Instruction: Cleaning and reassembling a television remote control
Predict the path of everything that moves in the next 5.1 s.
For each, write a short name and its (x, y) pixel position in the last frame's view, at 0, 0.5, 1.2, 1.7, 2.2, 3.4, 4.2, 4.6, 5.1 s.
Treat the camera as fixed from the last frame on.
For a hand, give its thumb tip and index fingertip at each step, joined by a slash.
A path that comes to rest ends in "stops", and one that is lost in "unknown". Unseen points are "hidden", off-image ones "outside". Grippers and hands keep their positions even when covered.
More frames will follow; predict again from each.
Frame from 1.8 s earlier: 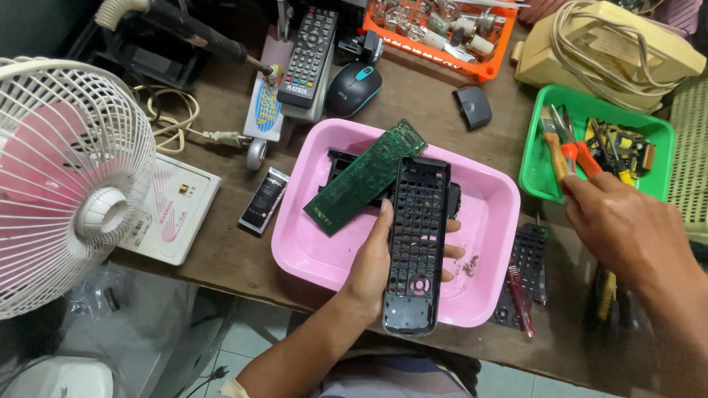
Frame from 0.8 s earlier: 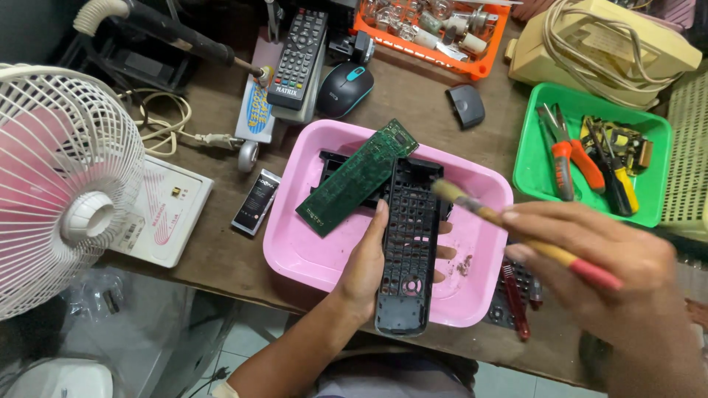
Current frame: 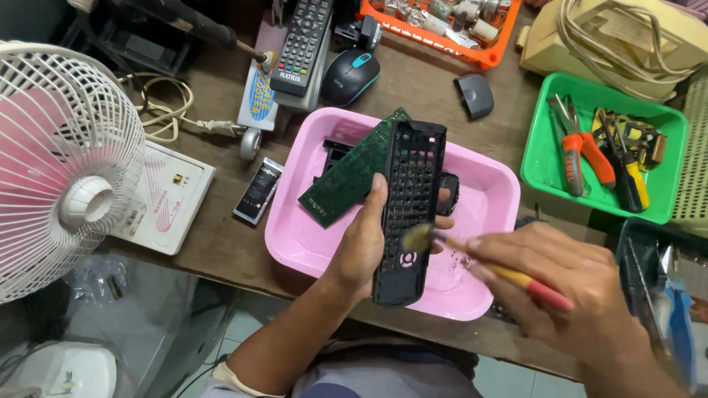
black remote control front shell: (409, 213) (411, 218) (415, 220) (420, 222) (414, 230) (414, 238) (416, 248) (413, 243) (412, 222)
wooden paintbrush with red tip: hidden hidden (467, 320) hidden hidden hidden (515, 242) (465, 309) (406, 348)
left hand: (379, 180)/(441, 188) (382, 182)/(444, 190) (381, 181)/(450, 197) (387, 184)/(453, 196) (387, 189)/(448, 209) (391, 193)/(452, 220) (398, 199)/(448, 211) (389, 197)/(452, 227) (382, 183)/(443, 198)
right hand: (476, 277)/(470, 252) (484, 272)/(496, 246) (453, 333)/(438, 311) (456, 292)/(451, 273) (472, 257)/(462, 225) (475, 303)/(470, 278) (459, 229)/(463, 218) (443, 314)/(439, 284) (473, 345)/(460, 318)

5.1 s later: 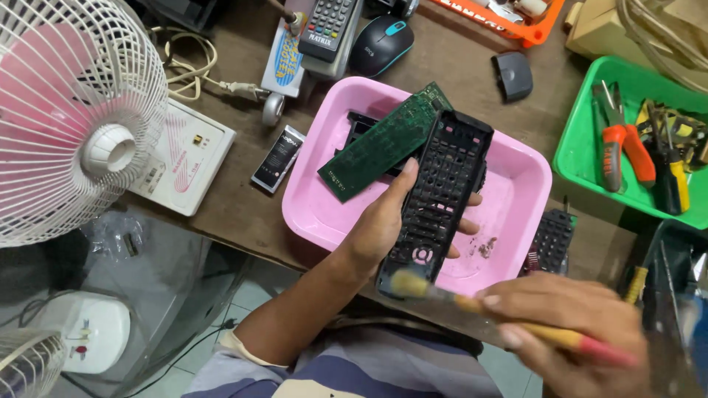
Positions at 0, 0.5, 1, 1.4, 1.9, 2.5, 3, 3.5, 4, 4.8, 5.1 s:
black remote control front shell: (437, 203) (437, 194) (437, 187) (437, 169) (435, 155) (392, 187) (401, 204) (386, 186) (345, 152) (348, 142) (359, 145)
wooden paintbrush with red tip: (511, 317) (541, 259) (584, 244) (641, 242) (599, 261) (614, 260) (651, 232) stops
black rubber keypad: (549, 248) (549, 248) (549, 248) (549, 248) (549, 248) (549, 248) (549, 248) (609, 250) (652, 250) outside outside
left hand: (410, 160)/(472, 181) (410, 150)/(473, 170) (405, 147)/(475, 164) (399, 140)/(467, 152) (394, 127)/(464, 136) (364, 145)/(436, 154) (384, 161)/(444, 178) (375, 144)/(414, 172) (354, 133)/(356, 103) (358, 142)/(318, 84) (469, 264)/(479, 176)
right hand: (496, 332)/(484, 305) (540, 268)/(536, 255) (599, 261)/(608, 238) (651, 241)/(659, 231) (593, 265)/(606, 241) (588, 302)/(590, 260) (573, 245)/(595, 231) (558, 237)/(575, 232) (636, 263)/(663, 267) (672, 300)/(707, 303) (590, 314)/(619, 298)

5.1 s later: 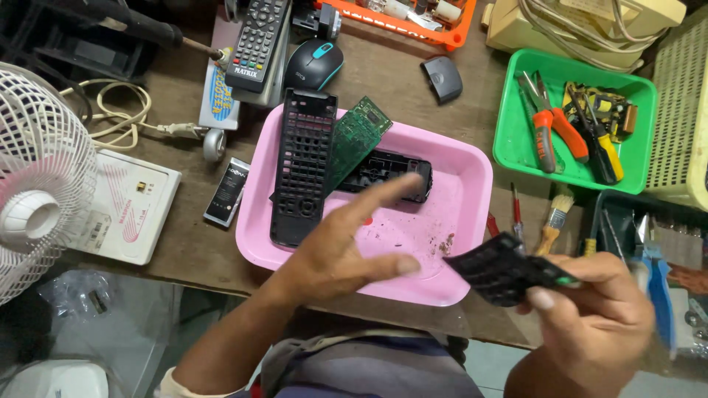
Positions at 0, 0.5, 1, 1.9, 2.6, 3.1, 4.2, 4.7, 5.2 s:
wooden paintbrush with red tip: (549, 238) (549, 241) (550, 241) (565, 227) (502, 259) (468, 244) (458, 293) (488, 284) (515, 237)
black rubber keypad: (509, 272) (373, 223) (378, 217) (376, 224) (404, 243) (402, 240) (397, 237) (397, 234) (391, 228)
left hand: (412, 267)/(413, 180) (372, 192)/(402, 188) (379, 203)/(399, 183) (349, 194)/(392, 188) (388, 220)/(417, 209) (386, 219)/(408, 218) (377, 213)/(401, 215) (378, 214)/(405, 208) (368, 209)/(404, 198)
right hand: (536, 294)/(560, 274) (552, 239)/(555, 226) (555, 265)/(546, 243) (569, 232)/(566, 220) (475, 258)/(484, 243) (448, 238)/(455, 228) (432, 295)/(435, 276) (463, 280)/(467, 259) (490, 221)/(502, 216)

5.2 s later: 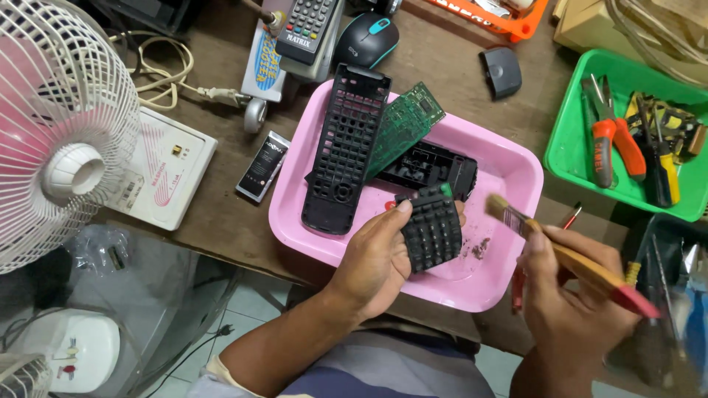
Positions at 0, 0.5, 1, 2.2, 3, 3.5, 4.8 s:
wooden paintbrush with red tip: (571, 256) (555, 267) (527, 275) (480, 332) (587, 305) (522, 298) (586, 290)
black rubber keypad: (429, 228) (421, 220) (434, 228) (427, 218) (425, 212) (431, 213) (425, 212)
left hand: (409, 206)/(447, 197) (395, 192)/(430, 183) (423, 220)/(445, 208) (415, 210)/(437, 191) (434, 229)/(430, 185) (438, 232)/(435, 183) (429, 218)/(428, 179)
right hand: (541, 235)/(555, 231) (530, 252)/(538, 247) (501, 260)/(514, 251) (445, 318)/(452, 305) (552, 291)/(569, 283) (485, 285)/(499, 270) (556, 262)/(575, 263)

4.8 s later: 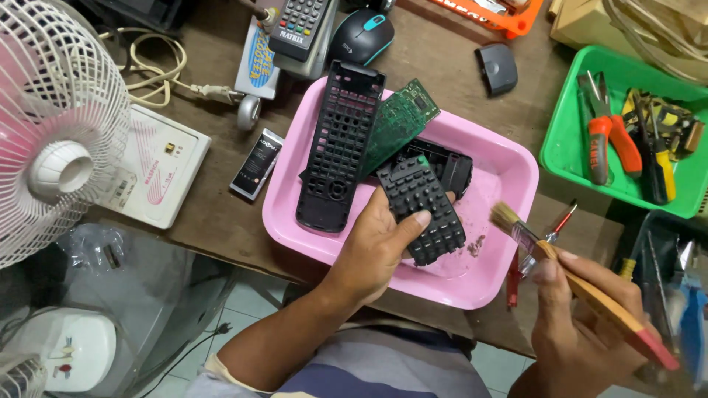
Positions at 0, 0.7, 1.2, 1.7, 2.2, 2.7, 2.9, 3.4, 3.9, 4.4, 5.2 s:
wooden paintbrush with red tip: (582, 286) (579, 294) (542, 303) (520, 319) (565, 304) (553, 291) (545, 324) (573, 312) (502, 341) (596, 302) (552, 332)
black rubber keypad: (421, 209) (426, 212) (437, 239) (434, 216) (431, 226) (428, 221) (423, 214) stops
left hand: (426, 215)/(424, 175) (428, 215)/(430, 178) (440, 222)/(453, 218) (437, 220)/(464, 207) (434, 218)/(456, 201) (423, 208)/(449, 193) (418, 206)/(444, 189) (420, 208)/(442, 185) (426, 210)/(452, 190) (418, 205)/(442, 188) (445, 250)/(447, 191)
right hand: (553, 258)/(572, 260) (551, 270)/(570, 268) (503, 280)/(520, 273) (488, 301)/(496, 289) (535, 278)/(546, 273) (528, 269)/(543, 265) (527, 322)/(539, 304) (550, 294)/(567, 287) (462, 321)/(460, 314) (567, 273)/(587, 274) (530, 312)/(544, 307)

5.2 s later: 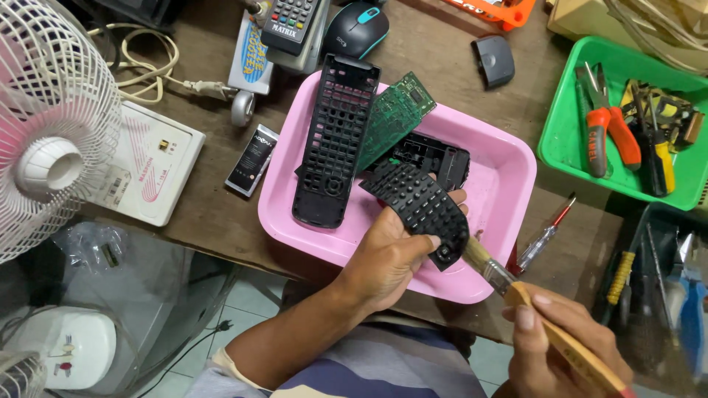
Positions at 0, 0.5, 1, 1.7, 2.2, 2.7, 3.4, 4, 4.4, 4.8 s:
wooden paintbrush with red tip: (547, 326) (529, 305) (522, 310) (569, 282) (552, 275) (583, 283) (590, 282) (582, 266) (537, 296) (563, 261)
black rubber keypad: (421, 208) (418, 206) (419, 204) (414, 202) (425, 214) (429, 219) (432, 212) (433, 210) (437, 213) (439, 218)
left hand: (441, 245)/(442, 186) (435, 239)/(424, 175) (442, 241)/(448, 193) (435, 239)/(446, 190) (440, 245)/(443, 181) (407, 192)/(446, 184) (431, 207)/(457, 191) (432, 213)/(460, 196) (435, 214)/(472, 207) (442, 224)/(468, 201)
right hand: (524, 306)/(538, 301) (500, 286)/(509, 278) (497, 293)/(502, 282) (537, 264)/(553, 253) (526, 258)/(542, 248) (561, 264)/(573, 261) (567, 263)/(580, 257) (558, 245)/(573, 242) (510, 280)/(521, 271) (542, 243)/(557, 238)

